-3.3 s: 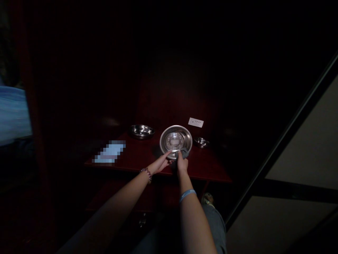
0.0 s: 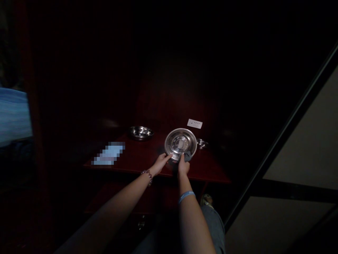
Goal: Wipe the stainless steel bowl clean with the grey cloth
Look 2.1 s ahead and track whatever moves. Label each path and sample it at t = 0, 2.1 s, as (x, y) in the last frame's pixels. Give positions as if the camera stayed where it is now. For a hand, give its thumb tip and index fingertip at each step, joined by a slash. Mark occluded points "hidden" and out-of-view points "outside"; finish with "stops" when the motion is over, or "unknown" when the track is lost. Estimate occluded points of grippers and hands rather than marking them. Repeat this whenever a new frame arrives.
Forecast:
left hand: (174, 155)/(173, 156) (166, 151)/(162, 147)
right hand: (183, 154)/(180, 162) (184, 153)/(183, 154)

